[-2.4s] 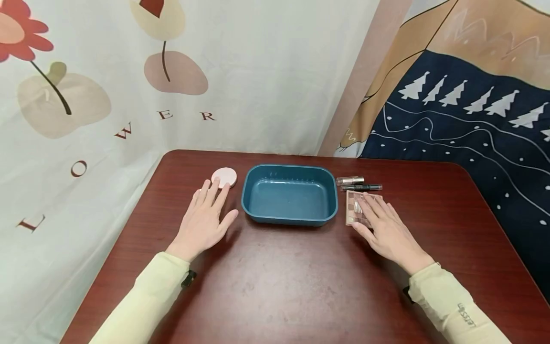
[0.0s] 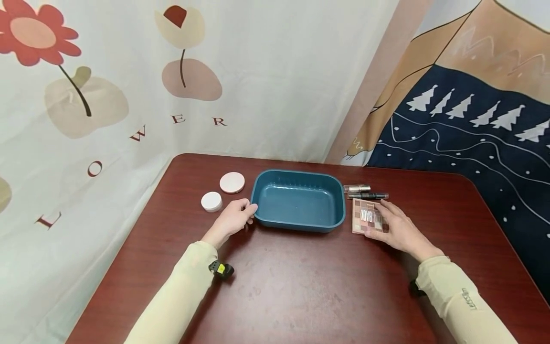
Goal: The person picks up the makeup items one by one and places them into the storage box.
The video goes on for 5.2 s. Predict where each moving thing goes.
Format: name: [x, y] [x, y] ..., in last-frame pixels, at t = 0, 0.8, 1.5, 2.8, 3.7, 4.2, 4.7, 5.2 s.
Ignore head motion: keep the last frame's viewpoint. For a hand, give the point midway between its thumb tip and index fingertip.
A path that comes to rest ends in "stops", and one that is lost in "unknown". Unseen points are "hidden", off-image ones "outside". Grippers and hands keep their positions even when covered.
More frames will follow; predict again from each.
eyeshadow palette: [370, 216] [371, 217] [370, 218] [373, 213] [368, 206] [362, 202] [352, 203] [344, 202]
right hand: [364, 219] [366, 222] [367, 223] [371, 219] [366, 211] [358, 207] [349, 207] [339, 207]

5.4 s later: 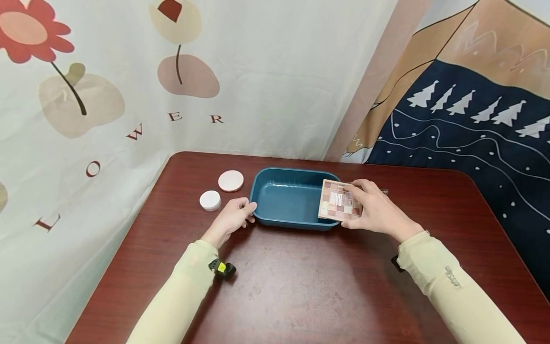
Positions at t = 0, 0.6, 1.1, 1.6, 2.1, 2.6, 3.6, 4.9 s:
eyeshadow palette: [340, 201] [334, 200] [328, 198] [320, 196] [317, 200] [316, 203] [314, 206] [313, 207]
right hand: [335, 205] [330, 205] [325, 202] [317, 200] [313, 202] [312, 204] [309, 206] [310, 210]

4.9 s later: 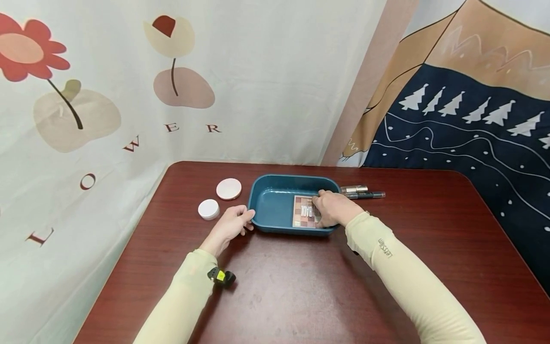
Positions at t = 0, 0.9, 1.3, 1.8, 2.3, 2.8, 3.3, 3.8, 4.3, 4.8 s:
right hand: [307, 215] [313, 214] [317, 201] [329, 192] [345, 191] [359, 193] [362, 194] [363, 196] [364, 199] [363, 202]

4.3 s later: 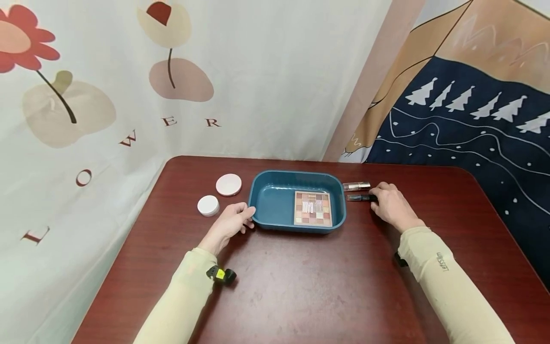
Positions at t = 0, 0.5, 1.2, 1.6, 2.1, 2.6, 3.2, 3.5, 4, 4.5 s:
black makeup pen with clear cap: [368, 198] [367, 199] [365, 200] [364, 200] [365, 197] [365, 194] [364, 190] [361, 189] [356, 187] [349, 185]
right hand: [366, 197] [365, 199] [364, 202] [364, 202] [365, 200] [364, 196] [361, 192] [359, 191] [355, 190] [348, 188]

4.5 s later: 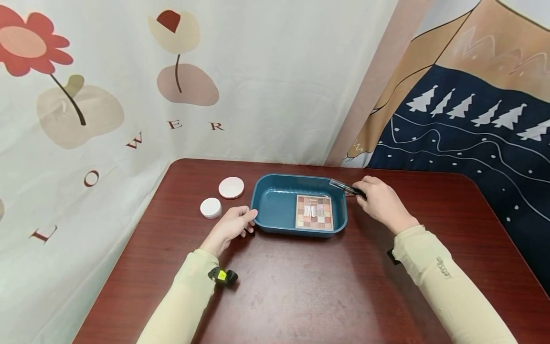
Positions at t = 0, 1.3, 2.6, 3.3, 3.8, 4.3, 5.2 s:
black makeup pen with clear cap: [351, 189] [336, 186] [324, 187] [320, 188] [317, 189] stops
right hand: [349, 192] [334, 187] [321, 189] [317, 190] [314, 191] [312, 192] [309, 192]

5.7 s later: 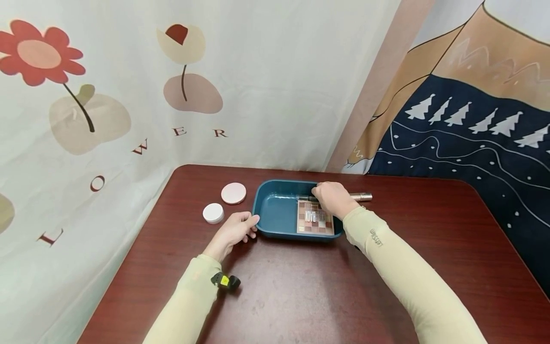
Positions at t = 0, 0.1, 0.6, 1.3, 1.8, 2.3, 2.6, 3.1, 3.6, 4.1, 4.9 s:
right hand: [312, 199] [311, 198] [310, 199] [319, 199] [323, 195] [332, 192] [339, 191] [347, 192] [350, 195] [353, 196] [356, 199]

